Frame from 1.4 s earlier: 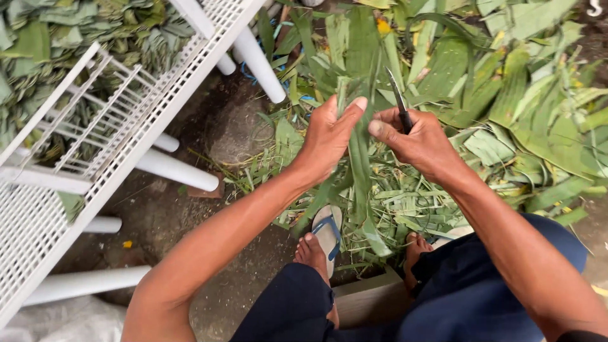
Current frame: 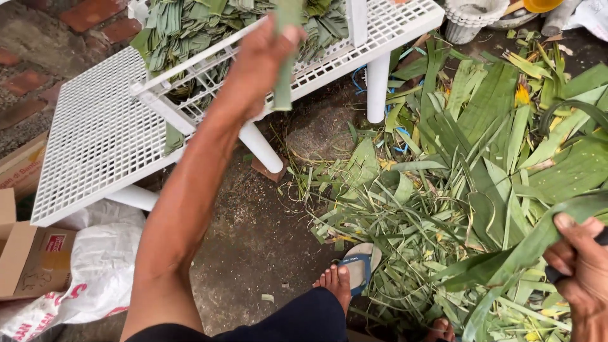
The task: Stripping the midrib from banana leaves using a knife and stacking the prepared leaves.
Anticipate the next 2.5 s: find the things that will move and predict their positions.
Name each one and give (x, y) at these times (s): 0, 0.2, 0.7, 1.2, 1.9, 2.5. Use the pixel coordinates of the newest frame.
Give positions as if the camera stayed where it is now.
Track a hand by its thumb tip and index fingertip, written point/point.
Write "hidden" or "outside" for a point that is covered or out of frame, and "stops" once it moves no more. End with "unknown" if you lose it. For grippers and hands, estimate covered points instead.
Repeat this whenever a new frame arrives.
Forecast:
black-handled knife: (599, 239) (597, 237) (587, 243) (598, 276) (534, 254) (545, 249)
folded banana leaf piece: (286, 52) (245, 26) hidden hidden hidden hidden
long banana leaf strips: (525, 249) (521, 249) (514, 247) (512, 281) (474, 273) (470, 238)
left hand: (292, 31)/(300, 31) outside (349, 268)/(344, 275) unknown
right hand: (560, 221)/(589, 247) (554, 222)/(584, 241) (539, 229)/(550, 237) (535, 261)/(578, 283) (483, 250)/(490, 257) (517, 234)/(523, 221)

